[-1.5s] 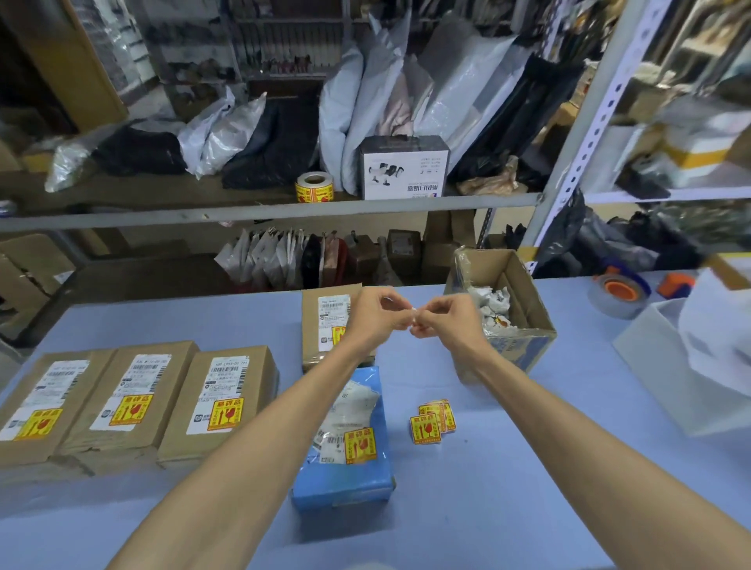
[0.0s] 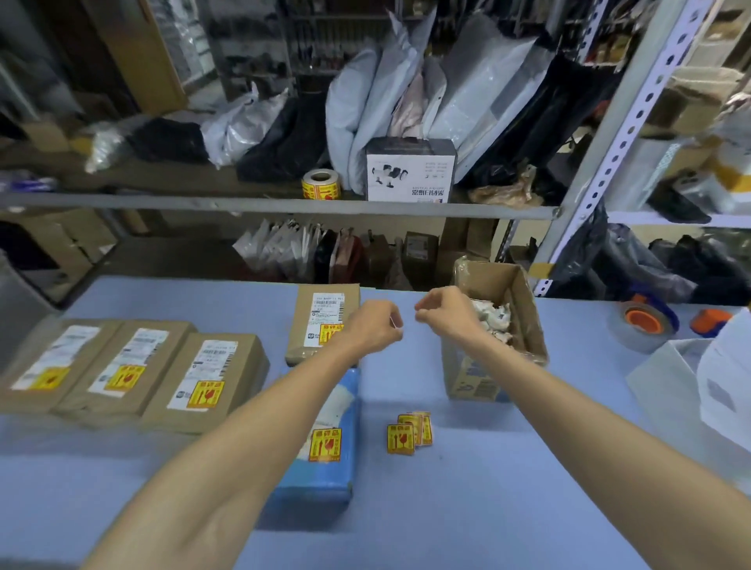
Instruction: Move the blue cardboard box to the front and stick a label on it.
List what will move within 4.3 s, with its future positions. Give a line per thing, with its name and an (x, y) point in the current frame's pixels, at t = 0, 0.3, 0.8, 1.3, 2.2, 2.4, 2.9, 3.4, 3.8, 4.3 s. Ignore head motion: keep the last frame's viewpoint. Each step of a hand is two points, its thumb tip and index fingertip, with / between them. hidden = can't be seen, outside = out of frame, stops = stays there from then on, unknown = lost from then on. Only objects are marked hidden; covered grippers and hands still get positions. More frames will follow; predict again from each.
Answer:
blue cardboard box: (323, 435) (323, 435) (316, 431) (316, 422) (298, 394) (290, 393) (251, 391) (236, 385) (212, 380) (237, 337)
brown labeled parcel box: (208, 381) (208, 381) (208, 381) (208, 381) (208, 381) (208, 381) (162, 384) (129, 381) (122, 374) (160, 331)
brown labeled parcel box: (127, 369) (127, 369) (127, 369) (127, 369) (127, 369) (127, 369) (127, 369) (83, 362) (96, 362) (129, 325)
brown labeled parcel box: (54, 364) (54, 364) (54, 364) (54, 364) (54, 364) (54, 364) (54, 364) (54, 364) (49, 361) (85, 327)
left hand: (398, 331)/(398, 325) (316, 386)/(319, 368) (296, 433)/(271, 416) (290, 425)/(272, 411) (275, 396)/(264, 371) (246, 390)/(242, 360) (151, 412)/(149, 380) (61, 397)/(43, 366) (40, 390)/(25, 360) (77, 340)/(65, 317)
right hand: (418, 313)/(417, 310) (358, 357)/(362, 353) (334, 421)/(352, 414) (329, 435)/(344, 407) (303, 421)/(320, 375) (296, 421)/(316, 373) (251, 413)/(273, 374) (227, 411)/(251, 373) (95, 401)/(169, 370) (156, 348)/(198, 323)

